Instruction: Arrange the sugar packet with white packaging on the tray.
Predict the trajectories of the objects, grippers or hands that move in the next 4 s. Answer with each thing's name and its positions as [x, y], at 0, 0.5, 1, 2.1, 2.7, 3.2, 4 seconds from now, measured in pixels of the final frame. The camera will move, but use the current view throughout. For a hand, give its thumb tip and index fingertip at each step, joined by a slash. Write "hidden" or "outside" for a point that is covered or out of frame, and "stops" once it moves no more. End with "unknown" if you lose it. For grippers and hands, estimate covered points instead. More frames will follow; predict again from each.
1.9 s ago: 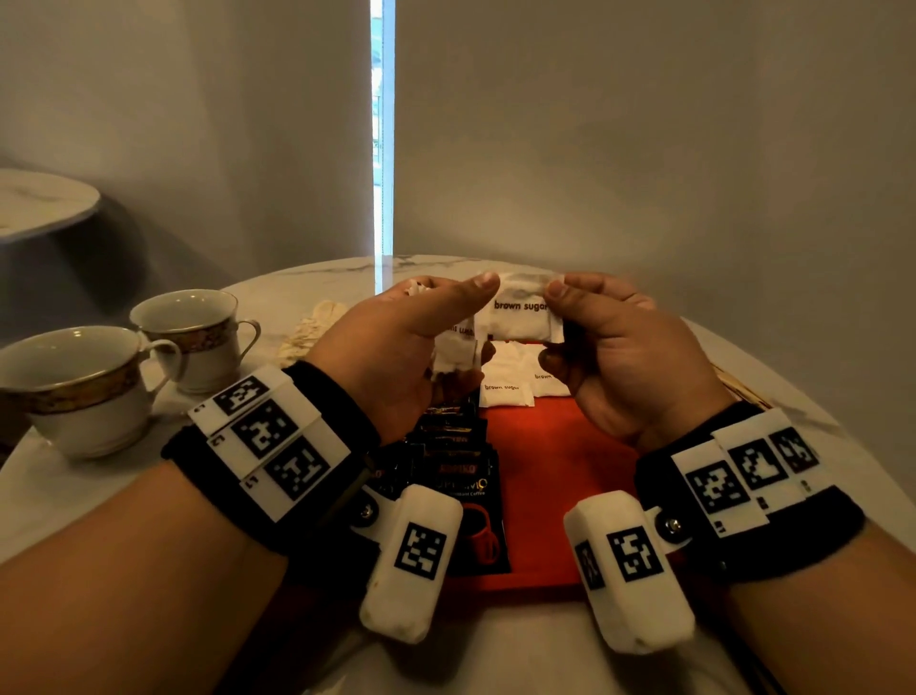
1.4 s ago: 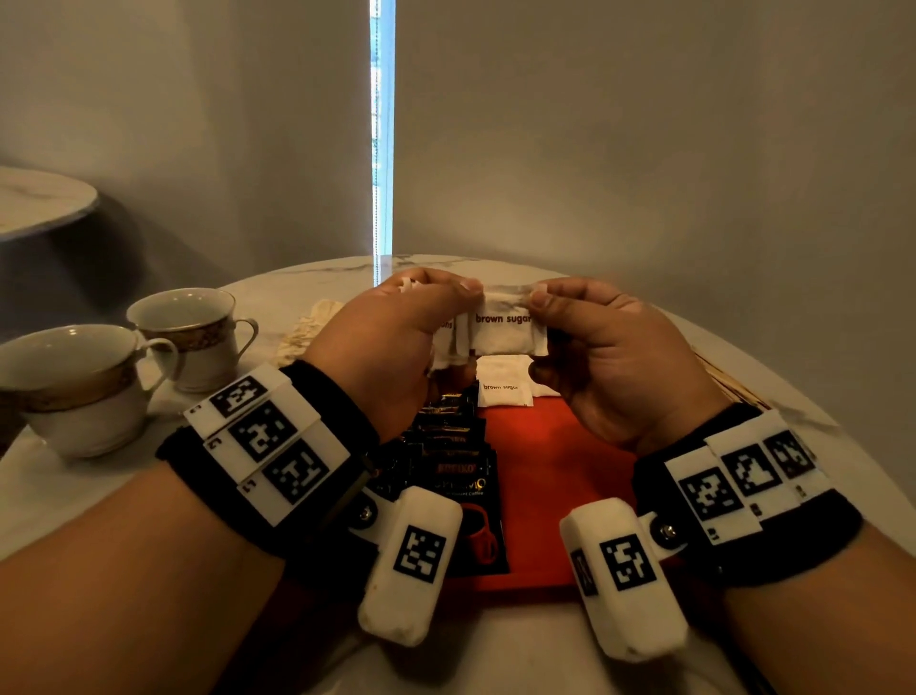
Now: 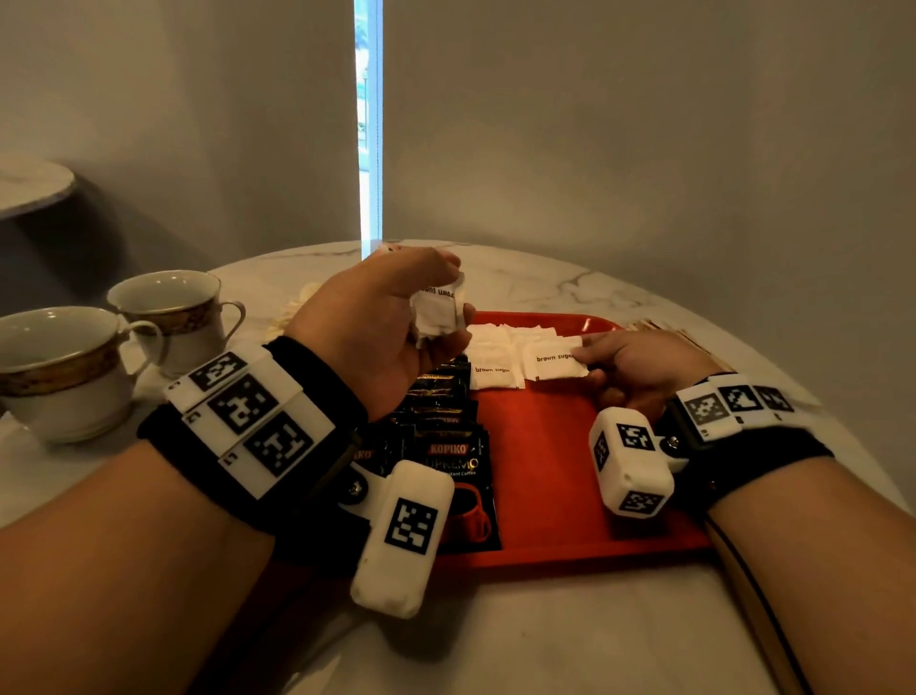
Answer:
bunch of white sugar packets: [437, 308] [444, 305] [443, 307] [444, 318] [445, 321] [442, 324] [434, 328]
white brown-sugar packet: [554, 358] [548, 366] [549, 369] [542, 379] stops
white brown-sugar packet: hidden hidden hidden [504, 288] [540, 292] [517, 298] [500, 304]
left hand: [458, 268]/[461, 264] [443, 294]/[464, 266] [441, 295]/[462, 265] [488, 292]/[477, 268] [496, 286]/[479, 272] [497, 284]/[476, 280] [466, 258]/[464, 275]
right hand: [576, 356]/[559, 352] [573, 365]/[555, 357] [573, 356]/[565, 362] [508, 311]/[504, 304] [525, 294]/[515, 277] [530, 271]/[502, 271] [514, 303]/[508, 294]

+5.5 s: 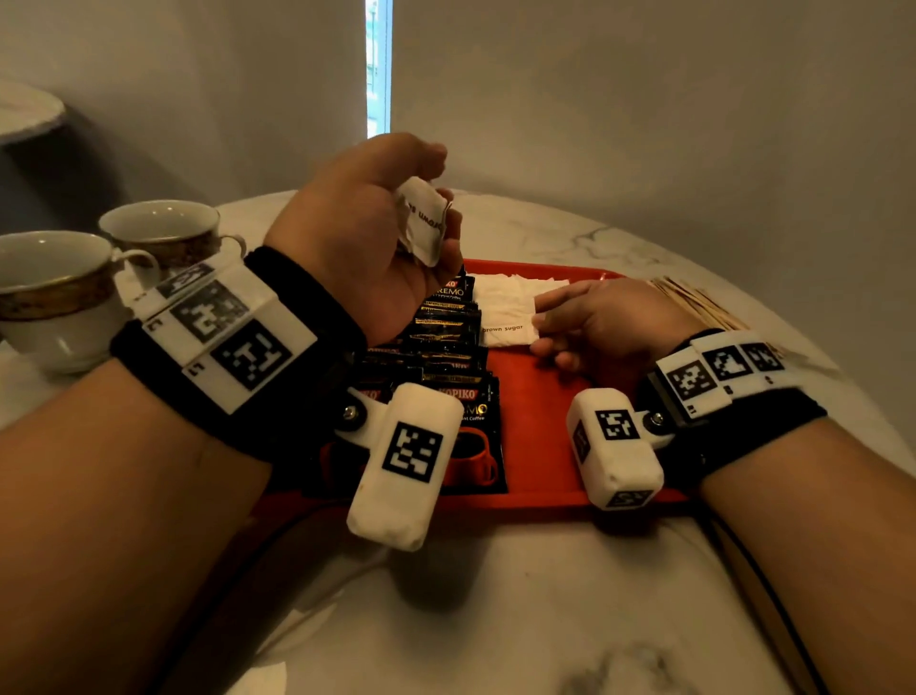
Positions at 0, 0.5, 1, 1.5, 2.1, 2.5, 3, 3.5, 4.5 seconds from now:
bunch of white sugar packets: [422, 221] [420, 222] [451, 246] [444, 254] [453, 267] [449, 267] [441, 263] [446, 267] [428, 246]
white brown-sugar packet: hidden hidden [507, 198] [537, 204] [544, 216] [534, 227] [525, 219] [538, 234] [581, 306]
left hand: [443, 160]/[445, 185] [418, 176]/[442, 171] [477, 207]/[496, 202] [478, 203]/[483, 207] [510, 219]/[502, 218] [502, 205]/[491, 210] [484, 191]/[468, 209] [496, 207]/[481, 221] [459, 177]/[469, 195]
right hand: [540, 328]/[531, 310] [540, 281]/[531, 292] [560, 214]/[534, 262] [539, 238]/[535, 223] [536, 223]/[524, 204] [535, 225]/[519, 219] [542, 215]/[537, 225] [535, 229]/[527, 230] [591, 302]/[572, 304]

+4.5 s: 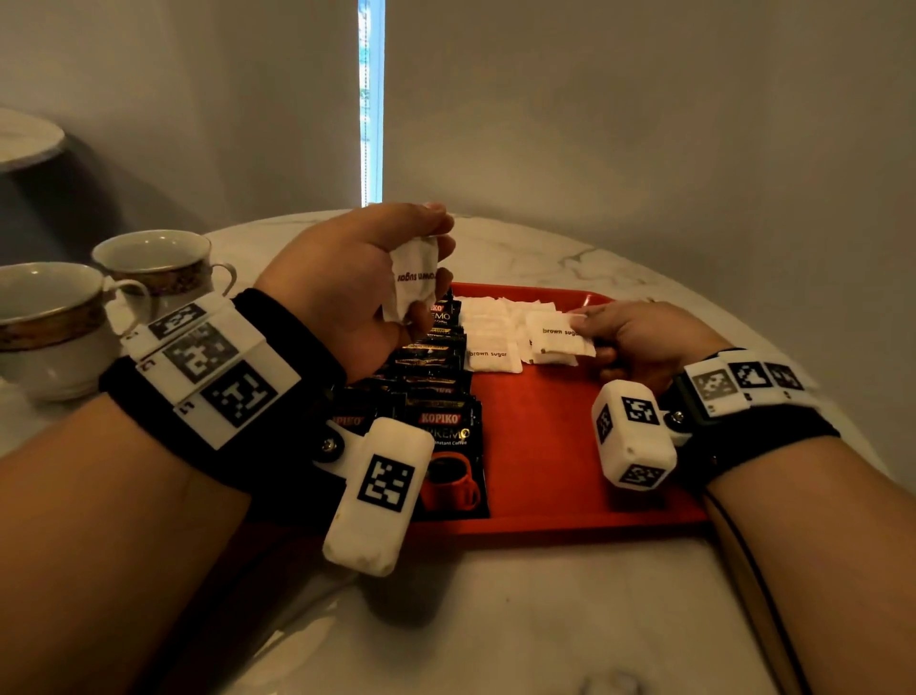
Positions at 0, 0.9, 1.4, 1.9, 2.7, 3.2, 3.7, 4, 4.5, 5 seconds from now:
bunch of white sugar packets: [412, 277] [424, 296] [443, 290] [428, 291] [430, 300] [428, 300] [426, 308] [419, 302] [417, 285] [405, 273]
white brown-sugar packet: [560, 334] [551, 353] [544, 356] stops
white brown-sugar packet: hidden hidden hidden [480, 263] [535, 281] [505, 261] [491, 288] [486, 281] [520, 260] [507, 351]
left hand: [441, 212]/[450, 229] [454, 252]/[450, 246] [449, 272]/[471, 236] [470, 256]/[467, 233] [471, 259]/[478, 248] [481, 259]/[465, 254] [484, 254]/[469, 258] [469, 241]/[461, 250] [456, 230]/[454, 234] [434, 216]/[434, 231]
right hand: [575, 326]/[558, 327] [569, 335]/[560, 336] [582, 282]/[580, 287] [508, 279]/[495, 277] [533, 252]/[521, 238] [510, 264]/[506, 252] [508, 263]/[500, 260] [516, 263]/[509, 261] [531, 258]/[534, 249] [523, 340]/[509, 340]

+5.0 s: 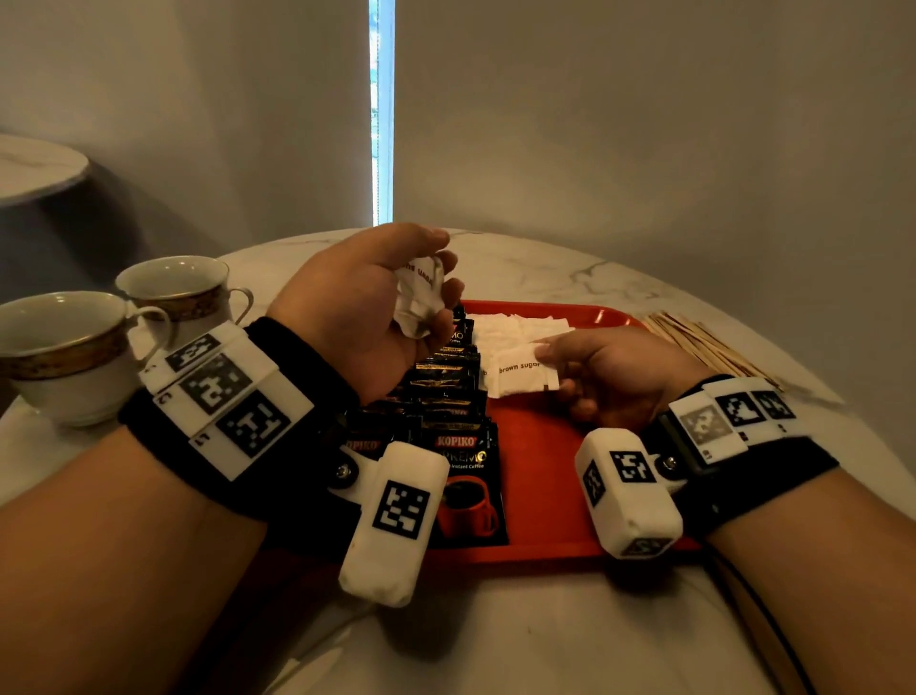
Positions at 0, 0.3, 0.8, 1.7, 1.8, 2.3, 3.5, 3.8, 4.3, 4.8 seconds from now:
bunch of white sugar packets: [419, 295] [422, 297] [420, 297] [421, 300] [422, 301] [424, 302] [445, 299] [448, 321] [439, 328] [447, 335]
white brown-sugar packet: hidden hidden hidden hidden hidden hidden [462, 256] [485, 273] [564, 293] [520, 316]
left hand: [447, 239]/[448, 254] [450, 241]/[453, 254] [448, 244]/[453, 257] [449, 247]/[451, 256] [448, 250]/[450, 255] [447, 252]/[453, 251] [473, 276]/[472, 263] [497, 289]/[490, 277] [451, 305]/[479, 261] [506, 297]/[499, 285]
right hand: [537, 358]/[523, 358] [530, 368]/[515, 366] [536, 364]/[518, 352] [537, 332]/[530, 346] [538, 330]/[530, 350] [536, 330]/[528, 347] [529, 292]/[515, 312] [507, 305]/[505, 298] [560, 269]/[548, 261] [509, 300]/[502, 296]

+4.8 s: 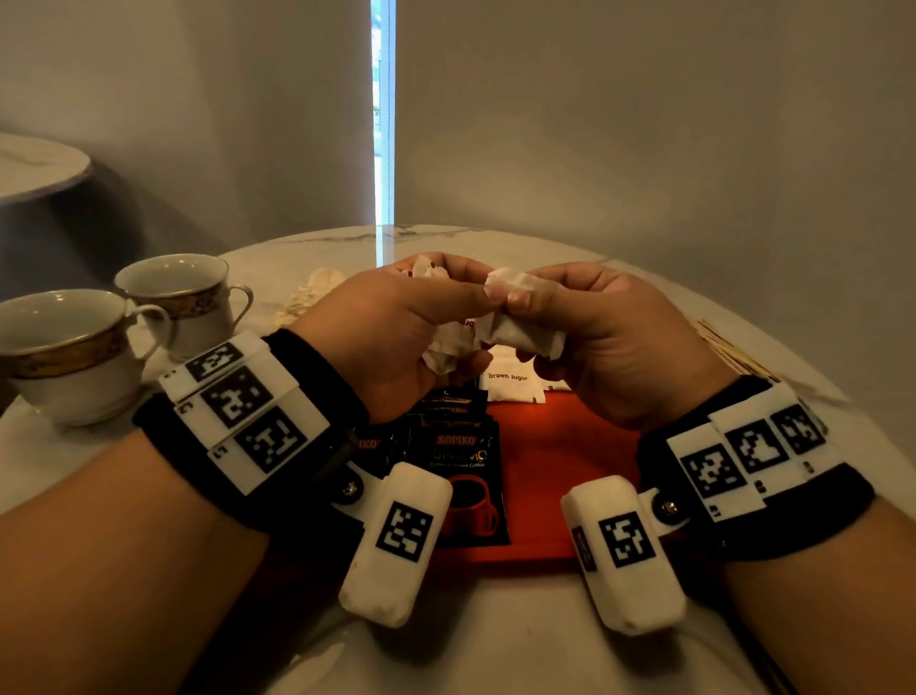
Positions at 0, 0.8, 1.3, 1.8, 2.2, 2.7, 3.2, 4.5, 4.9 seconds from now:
bunch of white sugar packets: [447, 332] [437, 318] [429, 310] [430, 311] [432, 312] [441, 305] [445, 305] [438, 324] [446, 329]
white brown-sugar packet: [521, 312] [516, 294] [583, 258] [587, 364] [577, 376] [579, 379] [568, 384] stops
white brown-sugar packet: hidden hidden hidden hidden hidden hidden hidden [542, 292] [525, 302]
left hand: [507, 293]/[499, 282] [489, 269]/[470, 268] [472, 261]/[459, 259] [470, 259]/[460, 256] [470, 263]/[463, 260] [443, 277]/[481, 252] [450, 289]/[471, 248] [487, 263]/[481, 268] [504, 291]/[502, 279]
right hand: [509, 297]/[503, 293] [545, 276]/[534, 283] [590, 250]/[585, 249] [592, 349]/[578, 349] [585, 363]/[573, 360] [585, 358]/[577, 356] [586, 323]/[583, 341] [546, 283]/[537, 267] [517, 295]/[506, 276]

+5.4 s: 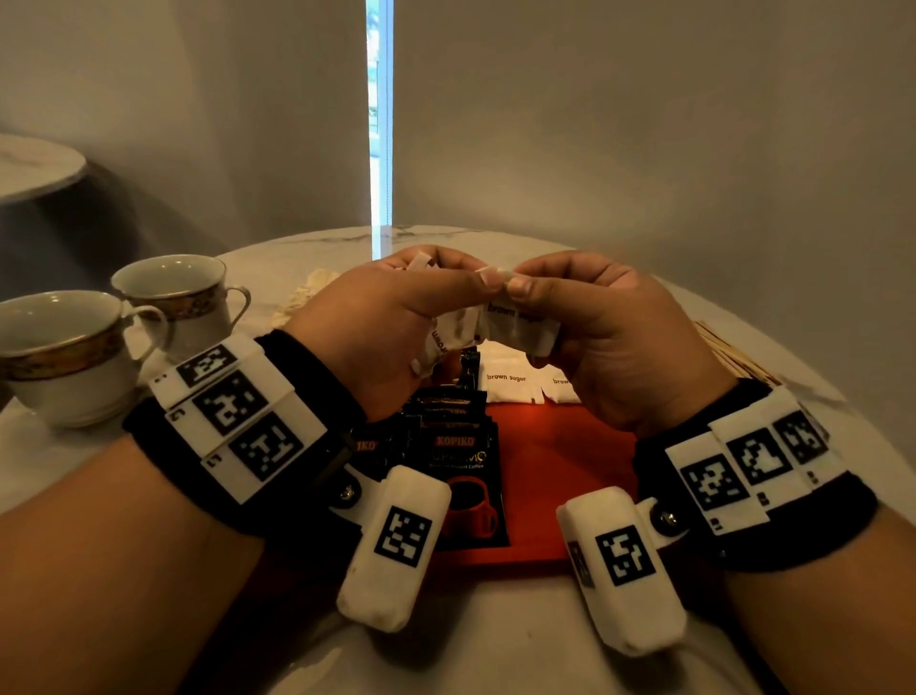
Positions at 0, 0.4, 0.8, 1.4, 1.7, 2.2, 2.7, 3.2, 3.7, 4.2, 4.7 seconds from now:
bunch of white sugar packets: [447, 327] [439, 320] [439, 319] [428, 314] [425, 312] [426, 316] [437, 308] [442, 288] [445, 306] [436, 310] [439, 313]
white brown-sugar packet: [518, 315] [506, 307] [506, 303] [543, 311] [525, 380] [515, 386] stops
white brown-sugar packet: hidden hidden hidden hidden hidden hidden hidden [472, 285] [492, 294] [531, 291] [511, 283]
left hand: [503, 275]/[491, 282] [486, 259]/[479, 273] [477, 254]/[468, 274] [464, 246]/[467, 258] [460, 242]/[462, 254] [428, 294]/[458, 251] [447, 291]/[455, 242] [468, 262]/[453, 253] [488, 270]/[481, 259] [457, 286]/[475, 261] [482, 282]/[476, 259]
right hand: [517, 291]/[515, 286] [525, 280]/[518, 285] [551, 273]/[533, 283] [558, 297]/[557, 298] [541, 363]/[526, 366] [535, 373]/[519, 364] [539, 351]/[536, 355] [518, 323]/[511, 350] [505, 318]/[512, 306] [552, 269]/[546, 261] [525, 285]/[524, 277]

